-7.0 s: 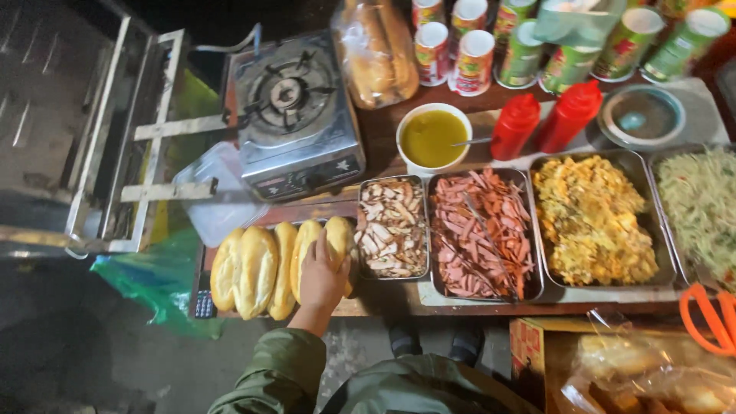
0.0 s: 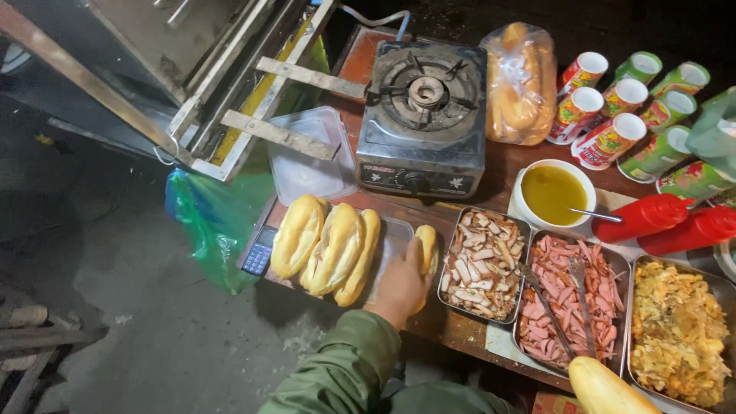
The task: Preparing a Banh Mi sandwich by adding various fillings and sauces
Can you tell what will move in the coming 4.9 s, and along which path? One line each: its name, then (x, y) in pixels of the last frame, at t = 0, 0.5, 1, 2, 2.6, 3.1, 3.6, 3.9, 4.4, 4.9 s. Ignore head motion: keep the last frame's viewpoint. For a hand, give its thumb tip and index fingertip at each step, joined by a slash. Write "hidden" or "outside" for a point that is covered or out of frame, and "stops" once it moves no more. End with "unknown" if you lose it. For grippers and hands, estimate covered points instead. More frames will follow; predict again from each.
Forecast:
baguette roll being cut and filled: hidden hidden hidden (535, 282) (587, 214) (616, 142) (592, 167) (617, 207) (626, 286) (680, 342)
orange-handled scissors: hidden hidden hidden outside outside (634, 339) (624, 336) (651, 355) (665, 397) outside
filled baguette sandwich: (423, 262) (428, 265) (395, 246) stops
left hand: (429, 275)/(412, 237) (437, 279)/(417, 236) (403, 257)/(404, 234) (530, 271)/(502, 237) (583, 188)/(607, 213) (584, 118)/(638, 120) (561, 149)/(600, 143) (598, 187)/(624, 175) (671, 228)/(680, 182) outside/(732, 280)

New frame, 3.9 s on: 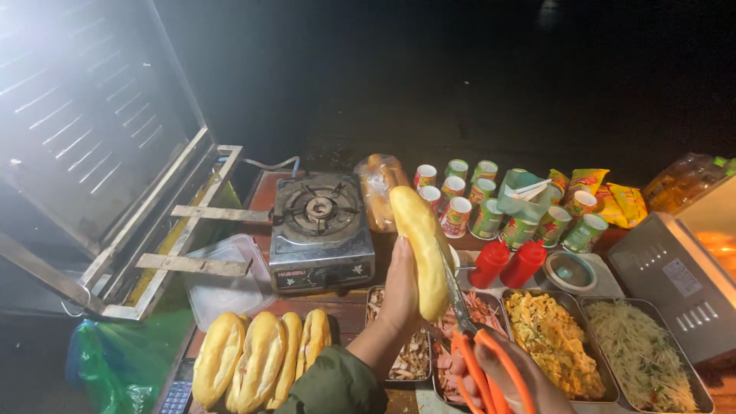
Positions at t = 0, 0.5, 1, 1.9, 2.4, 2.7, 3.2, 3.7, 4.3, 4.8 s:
baguette roll being cut and filled: (422, 251) (436, 296) (485, 325) (450, 309) (472, 301) (455, 287) (445, 325) (433, 332) (409, 316) (405, 303)
orange-handled scissors: (471, 339) (483, 362) (531, 376) outside outside stops
left hand: (404, 241)/(421, 232) (434, 252)/(440, 228) (506, 304)/(499, 278) (432, 255)/(446, 280) (464, 264)/(465, 269) (474, 297)/(446, 270) (421, 326)/(428, 309) (418, 293)/(413, 292) (391, 305)/(405, 308) (389, 294)/(408, 300)
right hand: (480, 346)/(457, 363) (504, 367)/(457, 378) (558, 372)/(519, 385) outside (489, 320)/(491, 278) (477, 324)/(474, 274) (464, 328)/(465, 296) (449, 314)/(449, 299) (424, 300)/(428, 297) (430, 287)/(428, 280)

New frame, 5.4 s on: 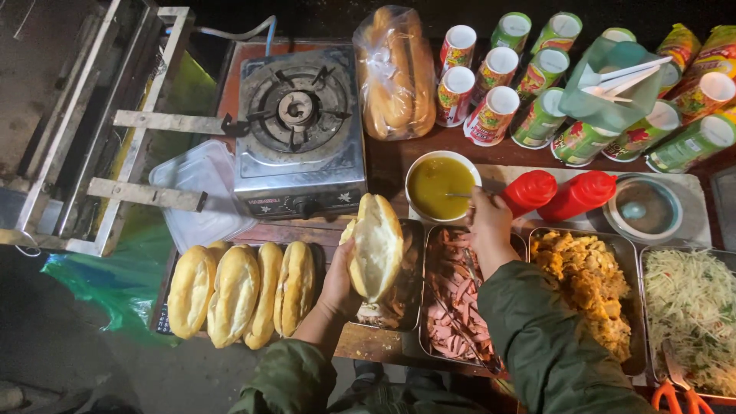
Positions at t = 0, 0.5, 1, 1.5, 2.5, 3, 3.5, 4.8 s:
baguette roll being cut and filled: (375, 247) (383, 228) (396, 212) (399, 194) (376, 230) (355, 268) (367, 284) (452, 295)
metal spoon: (467, 195) (479, 193) (478, 193) (440, 215) (463, 203) (476, 205) stops
metal tongs: (458, 322) (458, 322) (458, 322) (458, 322) (458, 322) (467, 324) (565, 392) outside
left hand: (355, 239)/(374, 240) (364, 221)/(382, 222) (384, 196)/(400, 204) (380, 181)/(399, 182) (355, 222)/(374, 222) (337, 256)/(357, 257) (347, 273)/(369, 276) (432, 282)/(452, 291)
right hand: (476, 190)/(477, 196) (508, 203)/(501, 195) (518, 201)/(509, 196) (484, 213)/(472, 208) (481, 224)/(479, 210) (467, 349)/(489, 310) (567, 384)/(590, 374) (649, 390)/(640, 360)

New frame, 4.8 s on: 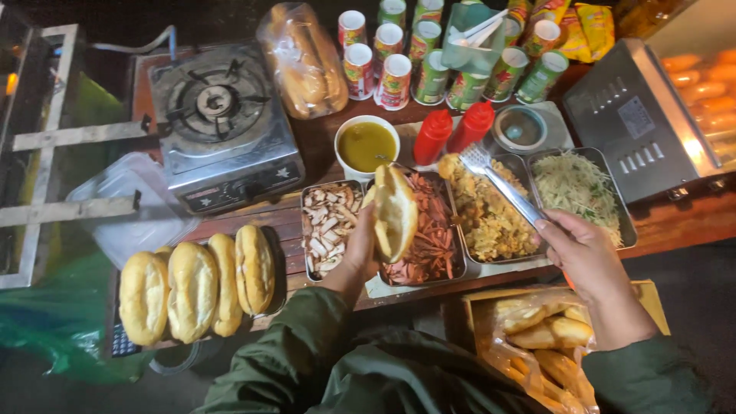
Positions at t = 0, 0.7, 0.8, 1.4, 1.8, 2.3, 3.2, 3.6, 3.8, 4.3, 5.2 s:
baguette roll being cut and filled: (393, 213) (383, 209) (381, 206) (383, 206) (416, 192) (414, 205) (394, 209) (386, 206) (389, 208) (387, 200) (383, 203)
metal tongs: (512, 193) (426, 200) (421, 208) (411, 203) (450, 211) (454, 224) (502, 231) (515, 230) (498, 236) (467, 241) (559, 196)
left hand: (373, 203)/(393, 213) (365, 199)/(378, 201) (364, 197)/(376, 196) (368, 206)/(375, 202) (393, 202)/(385, 188) (418, 213)/(399, 211) (382, 201)/(394, 205) (375, 199)/(387, 205) (377, 202)/(389, 206) (374, 198)/(383, 193) (369, 194)/(383, 197)
right hand: (539, 224)/(531, 210) (454, 234)/(454, 209) (444, 234)/(444, 212) (436, 230)/(433, 215) (463, 243)/(466, 229) (470, 251)/(469, 240) (511, 259)/(513, 245) (527, 262)/(529, 245) (507, 262)/(510, 244) (491, 272)/(487, 246) (568, 220)/(573, 210)

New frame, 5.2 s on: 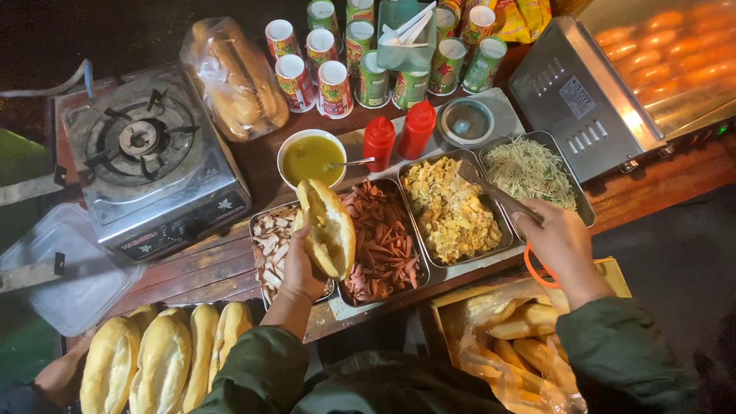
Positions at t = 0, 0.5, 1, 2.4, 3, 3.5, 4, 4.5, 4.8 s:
baguette roll being cut and filled: (327, 228) (332, 227) (331, 231) (343, 225) (353, 221) (348, 226) (347, 216) (314, 225) (310, 224)
metal tongs: (501, 198) (478, 205) (479, 213) (563, 205) (587, 198) (575, 206) (466, 223) (364, 237) (346, 219)
left hand: (308, 222)/(326, 220) (313, 221)/(332, 222) (315, 227)/(333, 225) (324, 217)/(348, 214) (338, 215)/(352, 209) (330, 218)/(350, 218) (328, 209)/(356, 202) (289, 222)/(317, 215) (288, 221)/(309, 216)
right hand: (516, 219)/(521, 206) (506, 224)/(504, 213) (488, 223)/(498, 218) (575, 230)/(594, 217) (597, 225)/(605, 214) (585, 228)/(584, 228) (502, 259)/(498, 233) (394, 264)/(390, 235) (377, 249)/(375, 220)

